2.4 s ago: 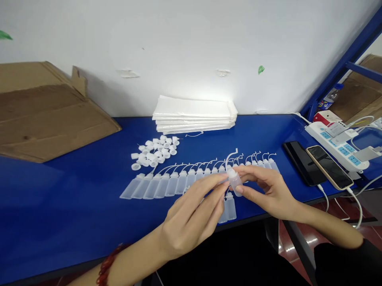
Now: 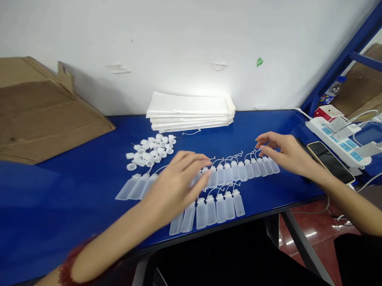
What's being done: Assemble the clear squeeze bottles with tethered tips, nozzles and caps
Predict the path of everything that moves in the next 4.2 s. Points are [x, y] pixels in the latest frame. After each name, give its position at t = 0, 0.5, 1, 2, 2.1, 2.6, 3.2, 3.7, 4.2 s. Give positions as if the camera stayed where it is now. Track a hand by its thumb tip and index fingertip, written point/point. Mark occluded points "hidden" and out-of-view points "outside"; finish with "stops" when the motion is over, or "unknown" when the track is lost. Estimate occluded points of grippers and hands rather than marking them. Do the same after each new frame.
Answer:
clear squeeze bottle: [260, 107] [260, 107] [256, 123] [242, 180] [242, 181] [239, 183] [243, 181] [236, 116] [230, 124]
thin white tethered tip: [192, 133] [192, 133] [196, 141] [207, 157] [210, 158] [218, 161] [231, 157] [243, 110] [230, 120]
left hand: [209, 171]/[213, 166] [197, 134]/[192, 135] [201, 134]/[197, 134] [213, 171]/[218, 172] [216, 174]/[221, 175] [224, 186]/[233, 180] [234, 193]/[238, 181] [171, 133]/[176, 135] unknown
right hand: [260, 147]/[254, 144] [264, 113]/[264, 108] unknown

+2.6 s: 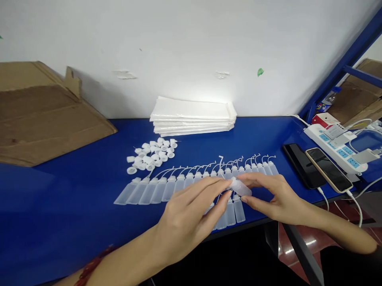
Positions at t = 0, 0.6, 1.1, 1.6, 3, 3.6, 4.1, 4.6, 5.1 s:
clear squeeze bottle: [241, 188] [247, 185] [244, 126] [235, 131] [219, 173] [223, 173] stops
thin white tethered tip: [221, 166] [233, 162] [246, 118] [233, 127] [195, 171] [194, 182] hidden hidden hidden
white nozzle cap: hidden hidden hidden hidden [200, 181] [211, 184] [215, 184] stops
left hand: [226, 191]/[235, 184] [235, 197]/[240, 185] [173, 137]/[177, 139] unknown
right hand: [242, 199]/[229, 180] [243, 201]/[234, 173] [248, 136]/[242, 130] [246, 143]/[239, 137] [224, 175]/[213, 176] [220, 186]/[220, 175] [223, 174]/[216, 182] [223, 169]/[218, 179] [223, 169]/[223, 182]

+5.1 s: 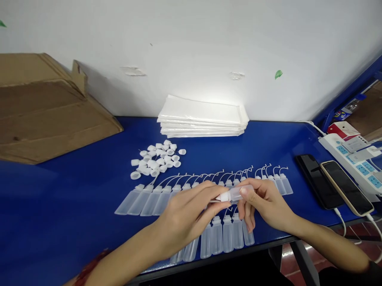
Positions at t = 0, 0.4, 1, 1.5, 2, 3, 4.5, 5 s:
clear squeeze bottle with tethered tip: [249, 237] [249, 237] [249, 237] [249, 237] [249, 237] [248, 229] [243, 221] [247, 213]
clear squeeze bottle: [240, 193] [237, 190] [238, 195] [241, 202] [228, 152] stops
thin white tethered tip: hidden hidden [230, 219] [238, 194] [220, 146] [212, 152] stops
white nozzle cap: [224, 197] [221, 193] [220, 195] [230, 209] [220, 154] [218, 159] stops
white nozzle cap: [182, 152] [182, 152] [182, 152] [182, 152] [183, 153] [185, 155] [228, 238] [233, 233]
left hand: [224, 199]/[231, 196] [226, 194]/[229, 201] [224, 199]/[227, 206] [224, 210]/[227, 202] [222, 152]/[214, 155] [189, 152]/[186, 154] [227, 218]/[231, 222] [228, 215]/[233, 213]
right hand: [237, 189]/[234, 200] [235, 201]/[229, 185] [236, 204]/[232, 195] [238, 190]/[254, 205] [251, 202]/[258, 210] [244, 223]/[258, 235] [243, 212]/[232, 222] [245, 193]/[243, 201]

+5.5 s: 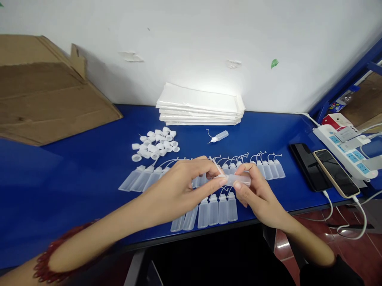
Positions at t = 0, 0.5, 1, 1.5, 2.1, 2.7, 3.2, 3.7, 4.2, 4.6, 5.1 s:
clear squeeze bottle with tethered tip: [239, 180] [241, 179] [243, 192] [240, 197] [244, 206] [236, 173] [226, 141] [227, 147] stops
white nozzle cap: [222, 180] [224, 180] [224, 191] [222, 198] [226, 206] [223, 175] [218, 142] [218, 148] stops
white nozzle cap: hidden hidden hidden hidden hidden hidden hidden [176, 149] [177, 146] [181, 147] [199, 167]
left hand: [226, 179]/[220, 188] [226, 184]/[230, 182] [228, 193]/[217, 212] [223, 202]/[221, 208] [229, 210]/[220, 224] [223, 176]/[220, 175] [217, 144]/[209, 142] [174, 145]/[176, 146] [176, 143]/[178, 146] [182, 148]/[183, 148] [197, 167]/[201, 166]
right hand: [234, 181]/[235, 179] [239, 174]/[238, 180] [235, 201]/[230, 192] [231, 207]/[228, 198] [235, 218]/[227, 206] [232, 189]/[233, 179] [228, 202]/[239, 212] [231, 202]/[240, 212] [230, 204]/[239, 209] [232, 205]/[235, 202] [237, 204]/[236, 200]

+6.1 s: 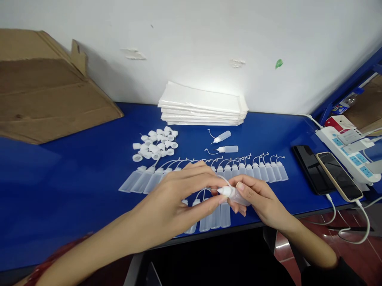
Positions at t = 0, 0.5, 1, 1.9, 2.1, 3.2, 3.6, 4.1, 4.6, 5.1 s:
clear squeeze bottle with tethered tip: [240, 197] [239, 204] [242, 211] [243, 216] [246, 209] [247, 203] [247, 210] [239, 201] [228, 169] [232, 133]
white nozzle cap: [225, 191] [226, 199] [226, 213] [233, 217] [229, 209] [231, 205] [229, 213] [227, 202] [221, 176] [224, 136]
left hand: [222, 193]/[233, 192] [226, 199]/[232, 206] [229, 214]/[225, 220] [232, 218]/[225, 224] [232, 209]/[220, 224] [229, 208]/[226, 224] [223, 215]/[225, 229] [224, 204]/[225, 213] [219, 177]/[220, 183] [170, 138]/[175, 137]
right hand: [236, 184]/[224, 193] [233, 191]/[227, 187] [229, 216]/[235, 215] [233, 204]/[238, 216] [234, 206]/[235, 210] [241, 210]/[232, 209] [241, 217]/[230, 216] [233, 190]/[235, 208] [220, 147]/[240, 166] [228, 122]/[238, 133]

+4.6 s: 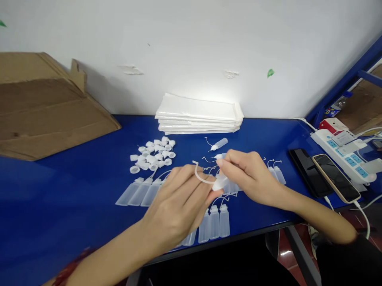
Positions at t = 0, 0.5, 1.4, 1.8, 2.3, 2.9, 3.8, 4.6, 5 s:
clear squeeze bottle with tethered tip: [223, 178] [227, 142] [238, 143] stops
clear squeeze bottle with tethered tip: [224, 222] [224, 222] [224, 222] [224, 222] [224, 222] [229, 218] [236, 216] [231, 212] [235, 200]
white nozzle cap: [217, 185] [219, 144] [230, 144] stops
white nozzle cap: hidden hidden [176, 143] [175, 164] [121, 210] [157, 203] [210, 206] [211, 199] [218, 199]
left hand: [215, 185]/[217, 191] [167, 149]/[171, 147] [174, 144]/[178, 145] [178, 165]/[171, 165] [123, 213]/[120, 212] [157, 205]/[157, 204] [212, 206]/[212, 210] [216, 203]/[223, 206] [219, 204]/[224, 208]
right hand: [215, 156]/[236, 174] [223, 131]/[233, 141] [236, 143]/[238, 138] [226, 203]/[236, 207] [222, 214]/[227, 210] [228, 213]/[229, 213] [234, 208]/[222, 204] [228, 202]/[212, 208] [228, 192]/[225, 181]

